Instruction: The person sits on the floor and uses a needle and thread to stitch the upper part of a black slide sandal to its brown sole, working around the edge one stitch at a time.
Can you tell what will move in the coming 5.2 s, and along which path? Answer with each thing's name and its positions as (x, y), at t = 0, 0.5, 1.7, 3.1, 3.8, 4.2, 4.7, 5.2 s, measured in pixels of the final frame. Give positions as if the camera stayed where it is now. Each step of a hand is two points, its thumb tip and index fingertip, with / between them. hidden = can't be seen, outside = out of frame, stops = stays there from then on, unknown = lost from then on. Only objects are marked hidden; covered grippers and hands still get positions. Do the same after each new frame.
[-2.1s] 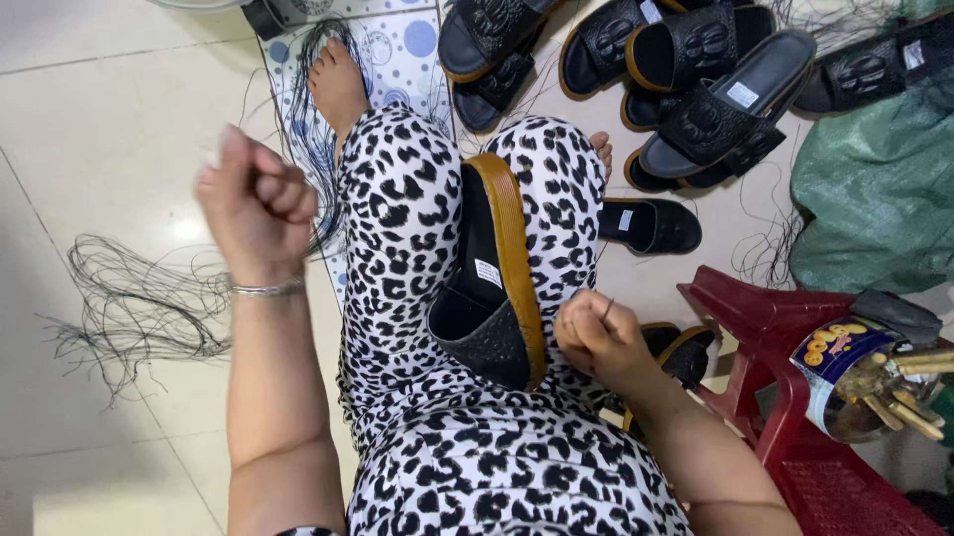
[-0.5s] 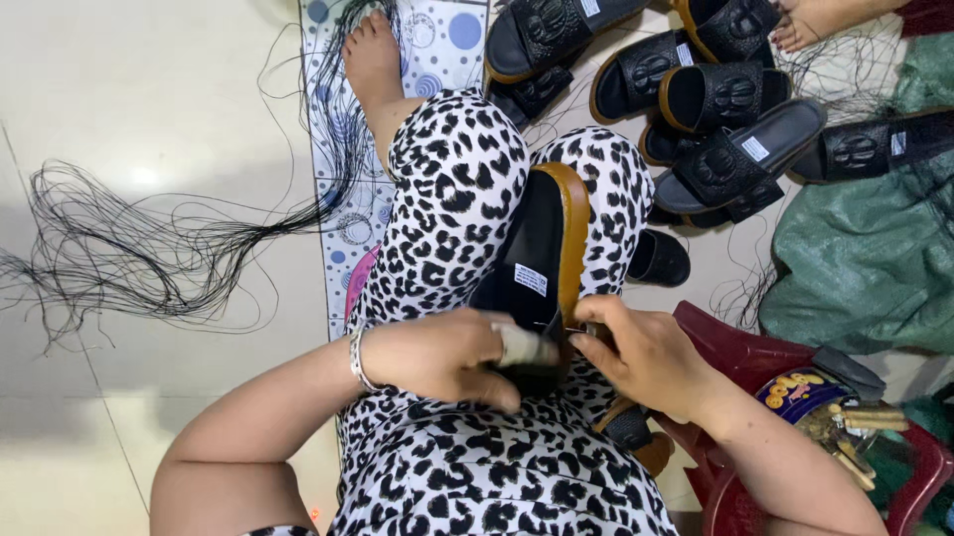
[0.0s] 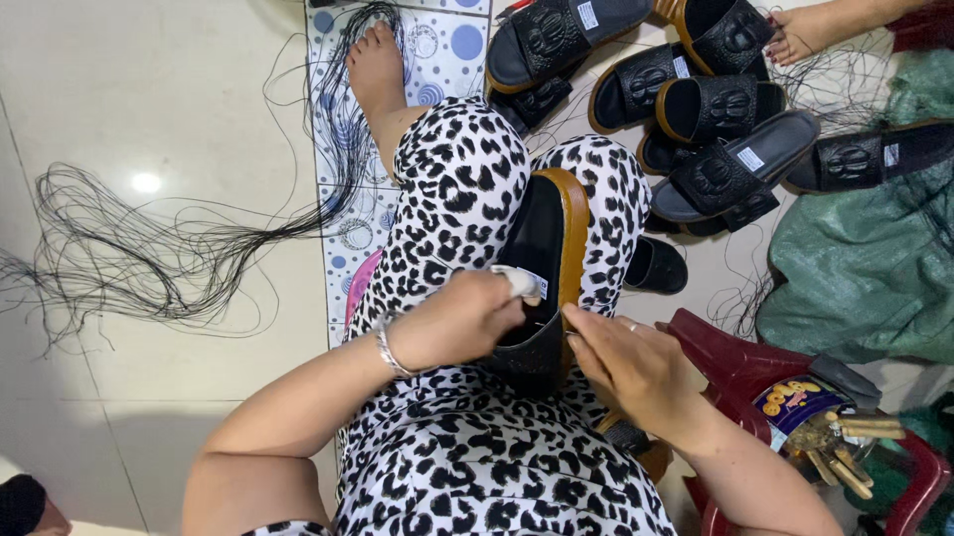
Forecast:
stitching awl needle: (574, 333) hidden hidden (608, 341) (580, 330) (651, 363) (664, 352) hidden
left hand: (528, 328)/(514, 333) (502, 281)/(511, 241) (322, 211)/(335, 232) (506, 399)/(495, 401) (520, 347)/(515, 352) (492, 290)/(500, 261) (508, 317)/(506, 303) (493, 312)/(483, 294)
right hand: (573, 339)/(569, 311) (622, 355)/(610, 362) outside/(950, 327) (625, 364)/(572, 328) (571, 344)/(574, 312) (672, 396)/(657, 355) (630, 328)/(627, 301) (565, 351)/(571, 309)

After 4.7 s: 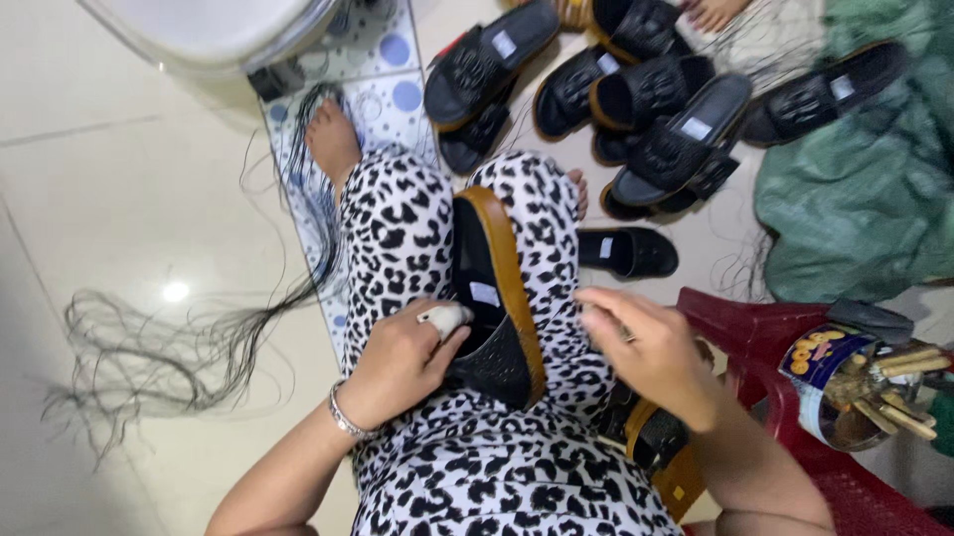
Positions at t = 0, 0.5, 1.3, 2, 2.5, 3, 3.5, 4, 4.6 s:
stitching awl needle: (623, 333) hidden hidden hidden hidden (570, 310) (521, 318) (535, 321) hidden
left hand: (468, 333)/(466, 321) (463, 333)/(452, 318) (317, 262)/(325, 272) (287, 151)/(319, 202) (361, 256)/(361, 264) (478, 372)/(464, 392) (494, 426)/(505, 408) (495, 345)/(494, 344) (463, 307)/(461, 262)
right hand: (587, 318)/(578, 293) (535, 354)/(535, 313) (899, 259)/(919, 244) (569, 286)/(564, 329) (608, 301)/(592, 287) (567, 329)/(534, 318) (555, 325)/(528, 308) (534, 330)/(532, 305) (570, 333)/(581, 354)

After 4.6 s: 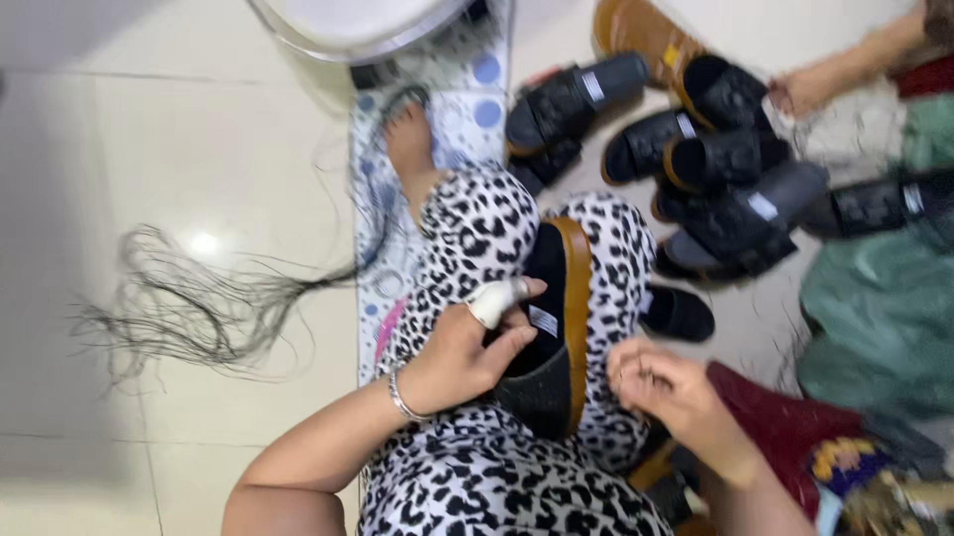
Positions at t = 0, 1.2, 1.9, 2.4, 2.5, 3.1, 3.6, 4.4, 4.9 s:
stitching awl needle: hidden (638, 384) (728, 325) (620, 365) (620, 370) (584, 359) (687, 417) hidden hidden
left hand: (530, 330)/(539, 288) (548, 296)/(529, 322) (323, 179)/(332, 192) (524, 401)/(497, 409) (525, 437)/(498, 431) (506, 398)/(530, 390) (447, 274)/(450, 267) (357, 231)/(371, 243) (299, 165)/(354, 199)
right hand: (622, 380)/(625, 402) (611, 386)/(604, 340) (695, 312)/(716, 275) (624, 380)/(587, 360) (638, 393)/(591, 361) (585, 376)/(589, 343) (689, 424)/(673, 412) outside (616, 394)/(604, 380)

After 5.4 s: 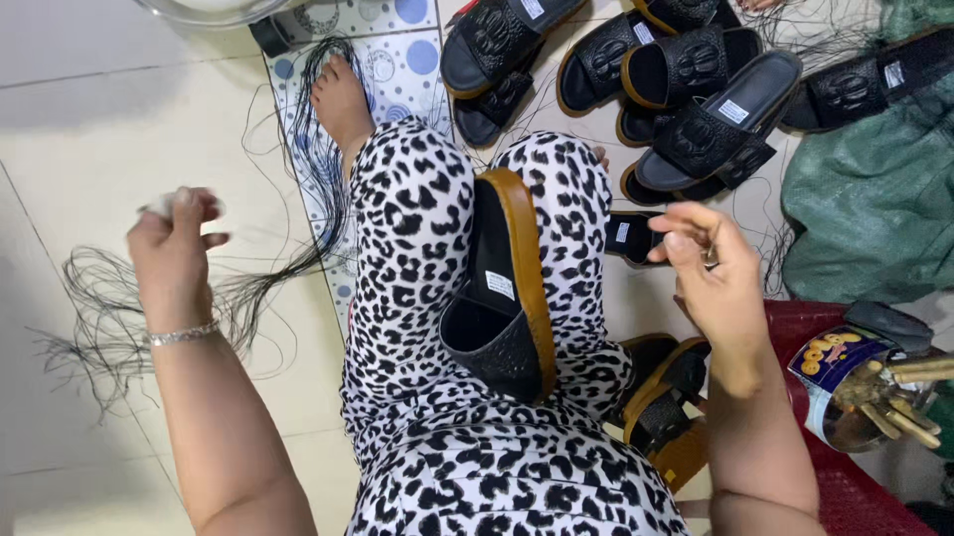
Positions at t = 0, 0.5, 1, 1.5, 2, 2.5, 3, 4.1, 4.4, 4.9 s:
black slide sandal with brown sole: (499, 289) (569, 292) (544, 264) (521, 256) (517, 261) (520, 262) (519, 266) (505, 273) stops
stitching awl needle: (707, 256) (664, 287) (630, 311) (610, 316) (593, 321) (565, 306) (639, 305) hidden hidden hidden
black stitching thread: hidden hidden hidden hidden hidden hidden hidden (480, 314) (471, 322) (504, 318)
left hand: (188, 192)/(208, 198) (482, 385)/(468, 300) (424, 346)/(403, 324) (531, 342)/(500, 324) (532, 349)/(489, 356) (486, 346)/(478, 348) (495, 294)/(506, 271) (430, 340)/(370, 353) (443, 372)/(401, 379) (404, 274)/(356, 307)
right hand: (671, 237)/(671, 210) (628, 276)/(651, 210) (569, 285)/(619, 221) (594, 329)/(570, 300) (595, 339)/(558, 315) (561, 315)/(564, 275) (671, 321)/(634, 278) (932, 274)/(931, 274) (600, 296)/(595, 286) (594, 300)/(591, 279)

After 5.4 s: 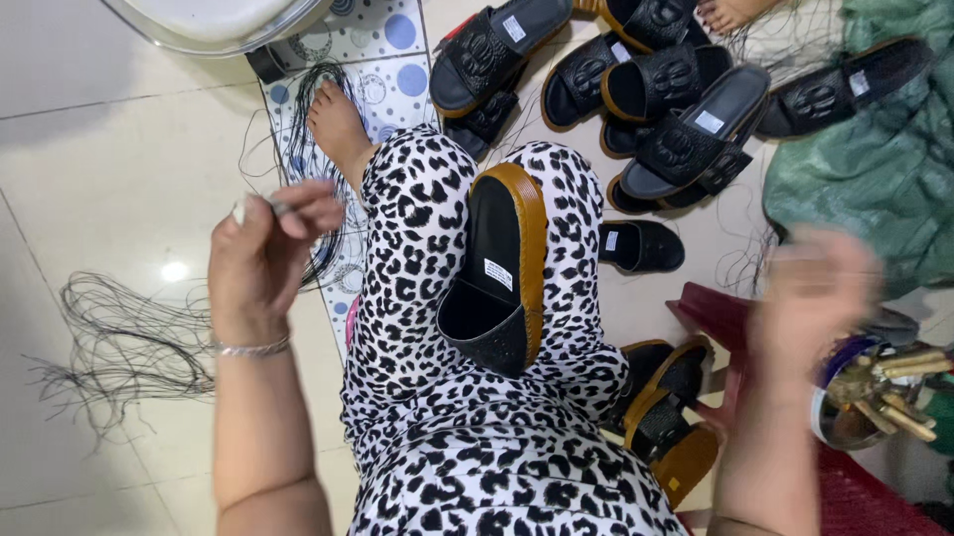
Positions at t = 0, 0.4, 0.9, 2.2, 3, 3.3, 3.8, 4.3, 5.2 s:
black stitching thread: (530, 302) (568, 292) hidden hidden hidden (550, 292) hidden hidden (562, 328)
left hand: (254, 199)/(303, 230) (110, 91)/(182, 110) (234, 185)/(230, 171) (507, 330)/(497, 327) (522, 319)/(474, 335) (512, 288)/(466, 311) (503, 295)/(455, 315) (468, 285)/(454, 280) (308, 150)/(363, 198)
right hand: (809, 244)/(806, 230) (587, 323)/(541, 328) (720, 265)/(718, 223) (541, 317)/(540, 301) (558, 338)/(564, 296) (603, 315)/(590, 331) (522, 366)/(538, 366) (550, 276)/(550, 287) (572, 332)/(546, 349)

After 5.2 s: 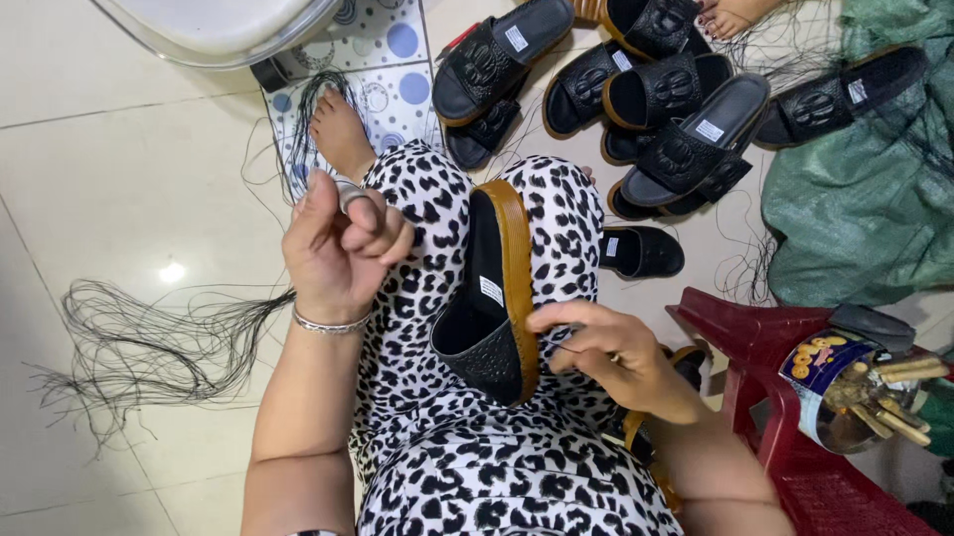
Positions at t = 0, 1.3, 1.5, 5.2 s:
black slide sandal with brown sole: (487, 295) (499, 287) (499, 290) (521, 300)
left hand: (316, 176)/(370, 223) (521, 341)/(481, 366) (502, 345)/(477, 350) (537, 307)/(542, 284)
right hand: (575, 353)/(549, 367) (539, 318)/(540, 307) (541, 322)/(534, 290) (638, 257)/(655, 196)

